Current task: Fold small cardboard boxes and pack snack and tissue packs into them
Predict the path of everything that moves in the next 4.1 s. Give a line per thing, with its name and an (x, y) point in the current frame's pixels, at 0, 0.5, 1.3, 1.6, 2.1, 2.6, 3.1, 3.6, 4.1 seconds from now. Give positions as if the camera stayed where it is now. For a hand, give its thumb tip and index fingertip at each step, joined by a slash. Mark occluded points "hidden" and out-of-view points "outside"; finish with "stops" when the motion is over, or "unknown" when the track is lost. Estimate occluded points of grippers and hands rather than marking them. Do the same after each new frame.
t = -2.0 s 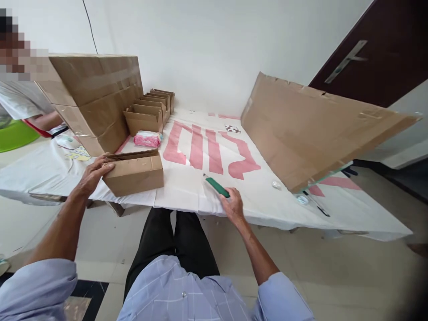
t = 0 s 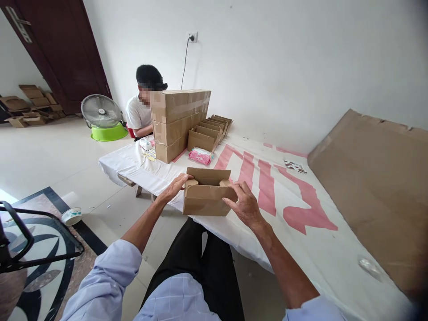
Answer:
small open cardboard box: (208, 193) (209, 195) (206, 199) (211, 202) (212, 204) (209, 206) (208, 202) (217, 199) (217, 200)
left hand: (187, 175)/(194, 179) (197, 196)/(193, 180) (194, 190)/(190, 177) (195, 195)/(192, 179) (188, 196)/(188, 178) (183, 198)/(184, 179) (182, 197)/(184, 179) (193, 198)/(197, 185) (196, 205)/(201, 186)
right hand: (226, 195)/(225, 187) (234, 211)/(227, 214) (223, 222)/(222, 220) (222, 227)/(227, 227) (227, 225)/(230, 229) (229, 220)/(228, 222) (226, 208)/(224, 207) (239, 203)/(241, 199) (243, 198)/(243, 198)

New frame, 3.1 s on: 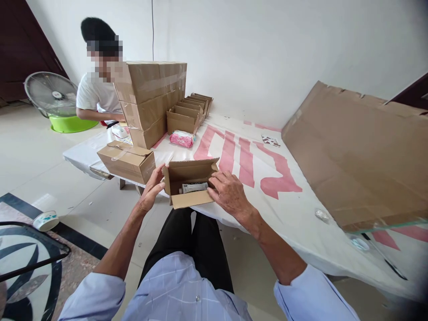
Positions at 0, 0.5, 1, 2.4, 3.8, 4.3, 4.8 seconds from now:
small open cardboard box: (191, 183) (200, 179) (201, 179) (194, 184) hidden hidden (194, 184)
yellow sticker backing sheet: hidden (101, 111) (101, 111) (144, 148) (290, 209) (290, 210) (295, 212)
left hand: (163, 182)/(165, 164) (175, 182)/(179, 168) (179, 188)/(183, 169) (139, 167)/(144, 167) unknown
right hand: (209, 186)/(207, 186) (221, 180)/(224, 176) (225, 175)/(225, 175) (204, 174)/(201, 177) (305, 218)/(299, 219) (300, 221)/(303, 219) (305, 227)/(303, 225)

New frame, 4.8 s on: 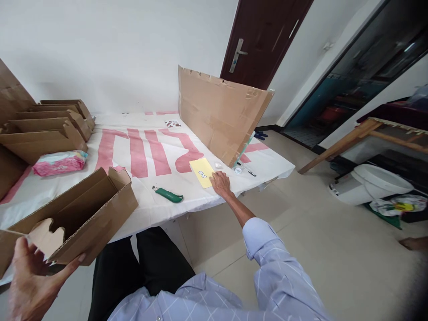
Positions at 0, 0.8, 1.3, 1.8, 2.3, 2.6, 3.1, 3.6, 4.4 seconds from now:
small open cardboard box: (84, 217) (96, 209) (94, 205) (97, 202) (89, 206) (88, 206) (86, 208) (91, 204) (94, 203)
small blue-edged white sticker: hidden hidden hidden (71, 231) (59, 241) (71, 233) (67, 236) (68, 235) (71, 234)
left hand: (82, 248)/(52, 241) (86, 248)/(27, 226) (85, 251)/(31, 220) (97, 246)/(55, 220) (91, 248)/(64, 226) (79, 236)/(72, 232) (65, 238)/(68, 235) (73, 239)/(68, 229) (76, 236)/(72, 231)
right hand: (211, 178)/(211, 177) (195, 163)/(194, 164) (101, 209)/(91, 200) (89, 219)/(82, 211) (65, 236)/(62, 232) (62, 239)/(63, 235) (61, 241)/(61, 236) (76, 237)/(66, 224) (78, 235)/(67, 223)

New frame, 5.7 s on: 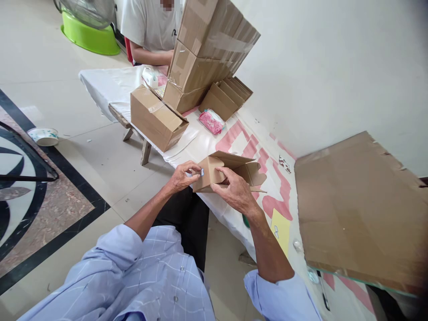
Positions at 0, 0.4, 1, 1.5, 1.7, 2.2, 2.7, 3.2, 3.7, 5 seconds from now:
small blue-edged white sticker: (201, 173) (191, 179) (192, 177) (203, 206) (216, 216) (253, 235) (285, 224) (275, 218) stops
left hand: (198, 176)/(201, 173) (187, 180)/(193, 177) (190, 179)/(192, 182) (205, 206)/(201, 210) (218, 217)/(213, 218) (240, 234)/(231, 229) (229, 245)/(223, 244) (224, 242)/(218, 243) (203, 213)/(198, 213) (208, 193)/(204, 172)
right hand: (214, 183)/(212, 169) (213, 184)/(213, 169) (213, 184)/(213, 169) (208, 207)/(208, 200) (219, 217)/(217, 214) (257, 230)/(252, 232) (287, 225)/(281, 225) (276, 220)/(270, 220) (282, 221)/(274, 216) (220, 188)/(220, 184)

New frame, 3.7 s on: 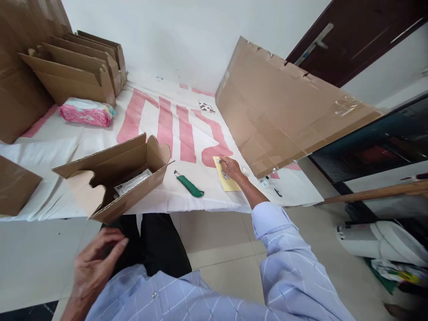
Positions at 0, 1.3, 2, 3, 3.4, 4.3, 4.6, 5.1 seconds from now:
small open cardboard box: (119, 180) (121, 175) (123, 173) (127, 173) stops
small blue-edged white sticker: hidden (62, 216) (76, 208) (82, 204) stops
left hand: (125, 241)/(122, 243) (112, 217)/(94, 194) (115, 213)/(99, 198) (100, 199)/(99, 198) (100, 202)/(98, 199) (98, 202)/(98, 202) stops
right hand: (222, 162)/(216, 161) (111, 205)/(110, 199) stops

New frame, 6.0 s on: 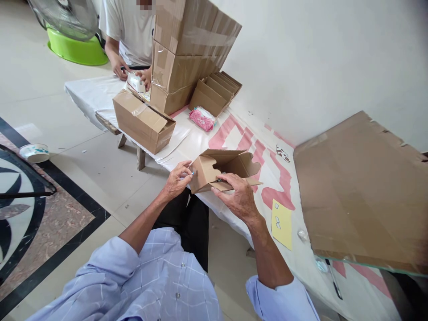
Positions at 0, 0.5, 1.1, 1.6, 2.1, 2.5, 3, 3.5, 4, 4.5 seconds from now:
small blue-edged white sticker: (193, 173) (202, 203) (222, 224) (229, 229) (234, 234) (235, 235) (236, 237) (235, 239) (266, 238) (288, 213)
left hand: (194, 176)/(191, 178) (200, 205)/(196, 210) (223, 233)/(218, 228) (234, 229)/(224, 231) (241, 236)/(230, 238) (240, 237)/(230, 237) (245, 240)/(232, 241) (242, 240)/(233, 242) (245, 241)/(236, 245) (239, 251)/(230, 259)
right hand: (214, 186)/(213, 178) (211, 200)/(211, 193) (227, 222)/(223, 227) (236, 229)/(225, 225) (235, 234)/(229, 236) (237, 237)/(232, 237) (235, 238)/(232, 240) (240, 238)/(232, 237) (269, 236)/(263, 236) (289, 214)/(284, 214)

